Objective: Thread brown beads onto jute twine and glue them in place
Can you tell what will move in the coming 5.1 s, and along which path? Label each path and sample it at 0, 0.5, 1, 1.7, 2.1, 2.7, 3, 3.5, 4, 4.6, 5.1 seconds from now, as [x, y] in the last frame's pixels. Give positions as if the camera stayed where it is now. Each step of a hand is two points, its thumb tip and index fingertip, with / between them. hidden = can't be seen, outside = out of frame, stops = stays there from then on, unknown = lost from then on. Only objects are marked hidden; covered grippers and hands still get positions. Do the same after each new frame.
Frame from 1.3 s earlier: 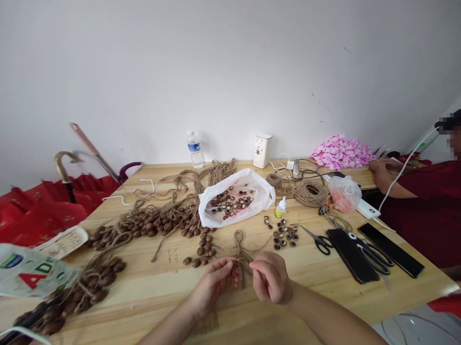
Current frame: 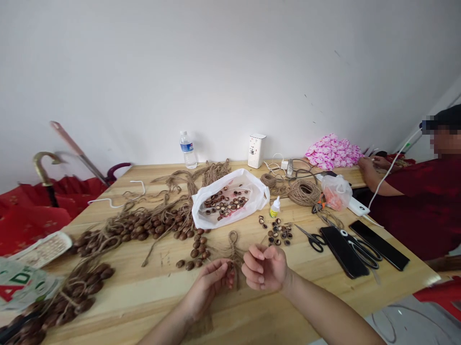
right hand: [265, 256]/[266, 260] [265, 262]/[263, 260] [256, 274]/[255, 259] [254, 272]/[254, 258] [255, 273]/[253, 259] [254, 275]/[253, 260] [254, 275]/[253, 259] [252, 273]/[252, 259] [253, 271]/[251, 260] stops

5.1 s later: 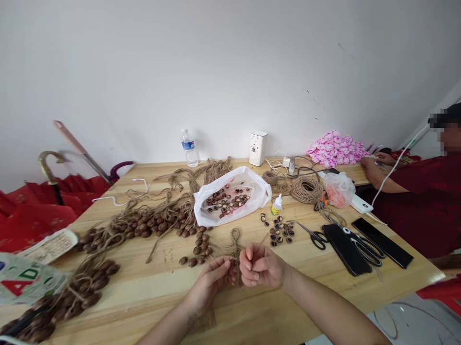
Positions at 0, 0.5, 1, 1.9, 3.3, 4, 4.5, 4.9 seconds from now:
right hand: [253, 271]/[252, 259] [254, 273]/[251, 260] [253, 275]/[251, 261] [252, 268]/[250, 260] [248, 261]/[244, 266] [248, 259]/[246, 265] [247, 258]/[238, 264] [246, 261]/[242, 267]

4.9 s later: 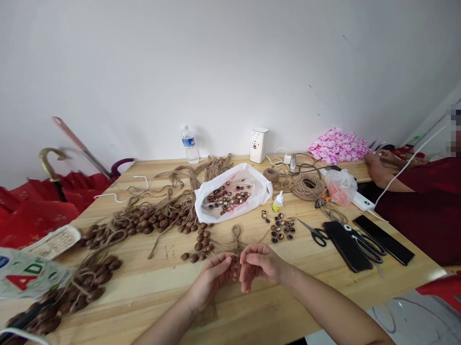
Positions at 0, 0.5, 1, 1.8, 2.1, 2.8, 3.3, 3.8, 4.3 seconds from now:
right hand: [247, 257]/[243, 264] [250, 261]/[245, 264] [250, 260]/[246, 264] [245, 260]/[239, 266] [245, 261]/[240, 264] [248, 257]/[247, 261] [247, 258]/[244, 266] [254, 252]/[251, 265] [255, 250]/[251, 266]

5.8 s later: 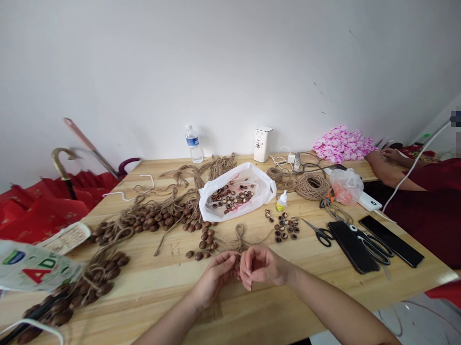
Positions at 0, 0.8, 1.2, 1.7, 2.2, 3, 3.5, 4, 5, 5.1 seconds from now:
right hand: [252, 281]/[252, 270] [253, 277]/[252, 270] [256, 272]/[254, 266] stops

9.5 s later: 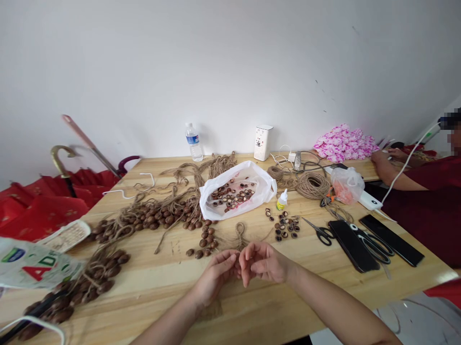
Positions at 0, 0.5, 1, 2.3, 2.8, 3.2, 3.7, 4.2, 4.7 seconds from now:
left hand: [237, 256]/[242, 261] [238, 255]/[243, 262] [238, 256]/[242, 262] [241, 264]/[242, 251] [240, 263]/[242, 253] stops
right hand: [254, 269]/[250, 260] [258, 270]/[251, 261] [261, 266]/[252, 262] [243, 262]/[241, 257] [244, 263]/[241, 256] [241, 265]/[243, 261] [241, 265]/[244, 263] [244, 256]/[243, 260] [245, 255]/[246, 261]

